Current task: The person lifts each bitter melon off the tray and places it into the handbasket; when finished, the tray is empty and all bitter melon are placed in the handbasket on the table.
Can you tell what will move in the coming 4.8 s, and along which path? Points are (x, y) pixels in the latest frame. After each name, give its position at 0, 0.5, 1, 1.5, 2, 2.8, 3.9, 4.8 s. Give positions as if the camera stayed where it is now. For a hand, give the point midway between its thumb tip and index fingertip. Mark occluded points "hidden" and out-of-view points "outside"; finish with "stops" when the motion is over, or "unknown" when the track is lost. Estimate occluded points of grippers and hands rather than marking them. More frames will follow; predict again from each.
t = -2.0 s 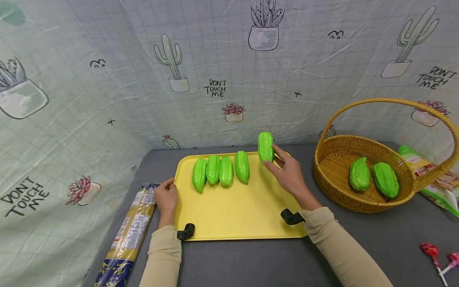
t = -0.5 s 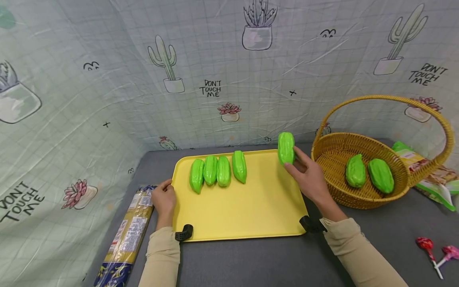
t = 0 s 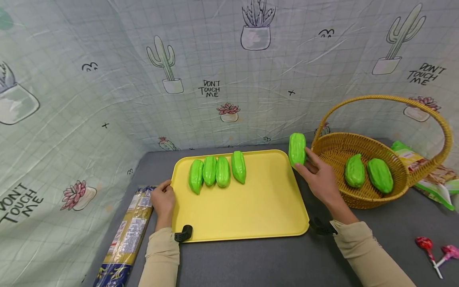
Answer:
green bitter melon: (297, 150) (304, 151) (312, 153) (318, 153) (325, 152) (339, 154) (334, 165) (329, 164)
right hand: (300, 155) (307, 156) (315, 158) (322, 159) (328, 157) (342, 157) (342, 161) (339, 160)

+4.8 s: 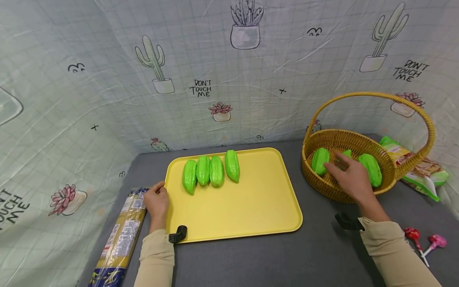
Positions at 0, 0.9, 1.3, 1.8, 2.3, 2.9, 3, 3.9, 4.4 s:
right hand: (329, 156) (299, 151) (281, 154) (265, 157) (249, 160) (240, 163) (239, 163) (229, 163) (230, 163)

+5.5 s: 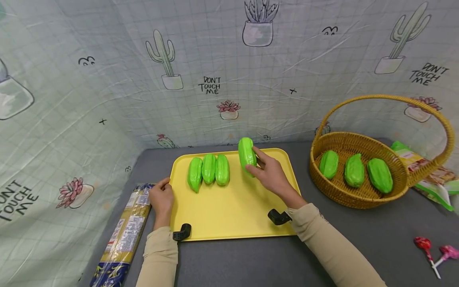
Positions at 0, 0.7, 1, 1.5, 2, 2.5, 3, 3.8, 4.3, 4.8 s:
green bitter melon: (247, 156) (267, 155) (273, 155) (289, 154) (315, 154) (332, 155) (342, 155) (345, 160) (348, 162) (349, 164)
right hand: (248, 155) (268, 156) (275, 155) (292, 154) (319, 154) (336, 154) (345, 154) (347, 157) (349, 159) (350, 159)

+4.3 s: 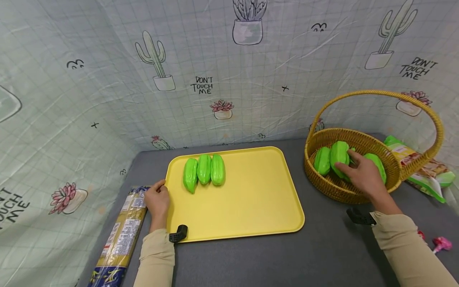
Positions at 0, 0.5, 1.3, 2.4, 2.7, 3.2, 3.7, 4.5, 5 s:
right hand: (342, 156) (344, 156) (348, 154) (334, 148) (322, 147) (299, 148) (275, 152) (241, 161) (226, 163)

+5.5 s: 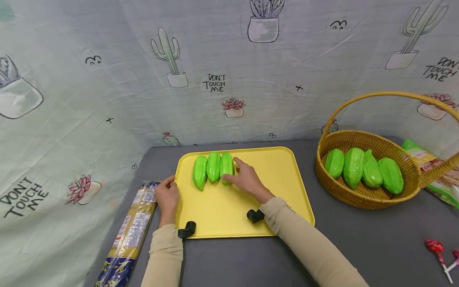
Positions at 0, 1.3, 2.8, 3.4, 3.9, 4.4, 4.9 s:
green bitter melon: (227, 167) (227, 168) (238, 157) (253, 155) (269, 152) (291, 152) (317, 155)
right hand: (227, 166) (225, 166) (237, 158) (253, 157) (269, 155) (292, 154) (319, 156)

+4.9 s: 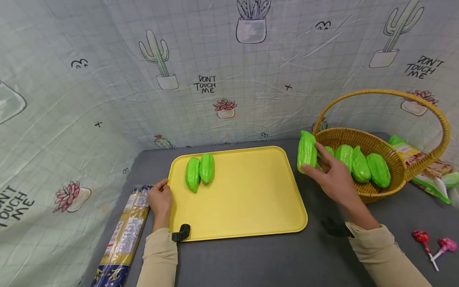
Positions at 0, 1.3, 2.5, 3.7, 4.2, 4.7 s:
green bitter melon: (307, 152) (374, 153) (370, 161) stops
right hand: (309, 153) (376, 152) (375, 157) (366, 149) (334, 150) (309, 151)

